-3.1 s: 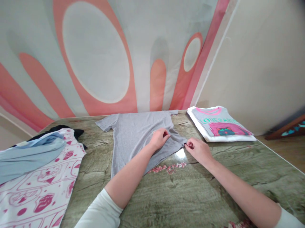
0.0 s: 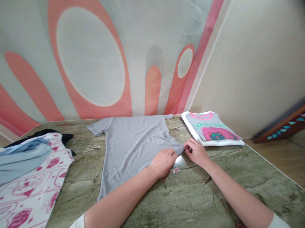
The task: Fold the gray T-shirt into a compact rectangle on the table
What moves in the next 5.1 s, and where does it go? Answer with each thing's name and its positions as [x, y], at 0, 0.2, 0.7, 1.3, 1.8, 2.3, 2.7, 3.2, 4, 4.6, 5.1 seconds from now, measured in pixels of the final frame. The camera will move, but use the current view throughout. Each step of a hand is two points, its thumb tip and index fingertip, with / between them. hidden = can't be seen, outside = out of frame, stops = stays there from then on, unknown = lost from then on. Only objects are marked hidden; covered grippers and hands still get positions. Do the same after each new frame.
gray T-shirt: [136, 142] [135, 142] [136, 142] [136, 142] [136, 143] [138, 143] [139, 142] [138, 142] [140, 142] stops
left hand: [174, 159]/[174, 161] [175, 161]/[174, 162] [177, 162]/[175, 161] [175, 160]/[174, 162] [180, 165]/[177, 166] [181, 168]/[178, 167] [181, 168]/[179, 167] [181, 168]/[178, 168] [171, 162]/[177, 164] [166, 175]/[168, 170] [147, 169]/[152, 160]
right hand: [188, 149]/[185, 148] [188, 150]/[185, 150] [189, 151]/[184, 149] [187, 149]/[184, 144] [189, 150]/[180, 149] [181, 146]/[173, 141] [170, 136]/[166, 132] [167, 139]/[167, 131] [170, 147]/[166, 140] [169, 153]/[163, 150] [167, 159]/[161, 151]

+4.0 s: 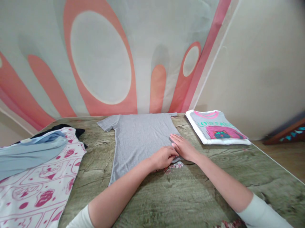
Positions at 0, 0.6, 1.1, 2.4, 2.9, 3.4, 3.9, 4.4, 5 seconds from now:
gray T-shirt: [145, 138] [146, 138] [148, 138] [146, 144] [145, 153] stops
left hand: [174, 157]/[181, 159] [169, 168]/[171, 164] [152, 162]/[156, 155] [120, 187]/[125, 167] [105, 206]/[115, 180] [144, 173]/[146, 155] [142, 176]/[145, 157] [155, 161]/[154, 146] unknown
right hand: [174, 144]/[170, 136] [173, 149]/[167, 146] [170, 154]/[165, 147] [181, 158]/[177, 154] [185, 184]/[178, 177] [152, 158]/[149, 146] [172, 145]/[174, 136] [162, 150]/[163, 139] [174, 145]/[177, 137]

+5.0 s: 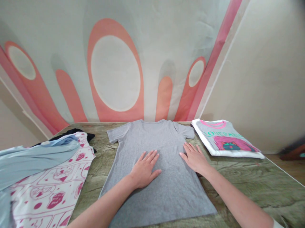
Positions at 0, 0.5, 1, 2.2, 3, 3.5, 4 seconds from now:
gray T-shirt: [152, 161] [152, 161] [153, 161] [149, 164] [153, 153] [151, 155] [148, 158]
right hand: [181, 154]/[184, 145] [182, 152]/[180, 146] [173, 147]/[173, 140] [166, 152]/[167, 142] [166, 129]/[170, 125] [156, 145]/[157, 137] [153, 145]/[155, 137]

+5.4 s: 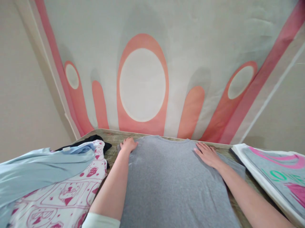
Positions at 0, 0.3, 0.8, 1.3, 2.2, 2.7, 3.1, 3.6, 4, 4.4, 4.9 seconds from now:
left hand: [138, 142]/[135, 139] [133, 143]/[126, 141] [127, 143]/[125, 144] [139, 136]/[139, 133] unknown
right hand: [195, 150]/[197, 144] [196, 150]/[197, 144] [196, 150]/[197, 144] [195, 150]/[197, 144] [207, 146]/[208, 142] [224, 150]/[222, 146] [241, 179]/[238, 169] [234, 177]/[232, 161] [235, 172]/[233, 160] [238, 175]/[235, 166] [237, 176]/[240, 167]

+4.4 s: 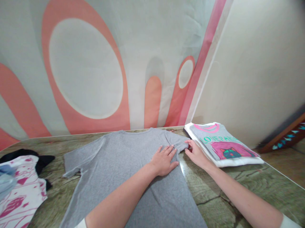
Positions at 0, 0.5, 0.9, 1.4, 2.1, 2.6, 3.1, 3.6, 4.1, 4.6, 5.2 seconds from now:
right hand: [186, 149]/[185, 142] [186, 150]/[188, 142] [186, 148]/[188, 144] [186, 149]/[187, 143] [189, 150]/[186, 148] [181, 152]/[180, 145] [160, 140]/[160, 134] [160, 141]/[159, 134] [157, 173]/[152, 167] [161, 220]/[152, 186] [169, 173]/[170, 158]

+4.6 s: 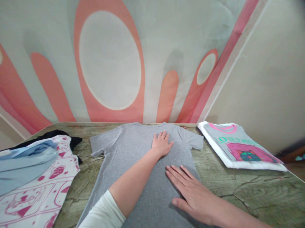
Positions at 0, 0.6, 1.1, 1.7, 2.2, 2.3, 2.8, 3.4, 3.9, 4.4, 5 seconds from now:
right hand: [175, 203]/[167, 173] [183, 164]/[183, 152] [172, 139]/[174, 133] unknown

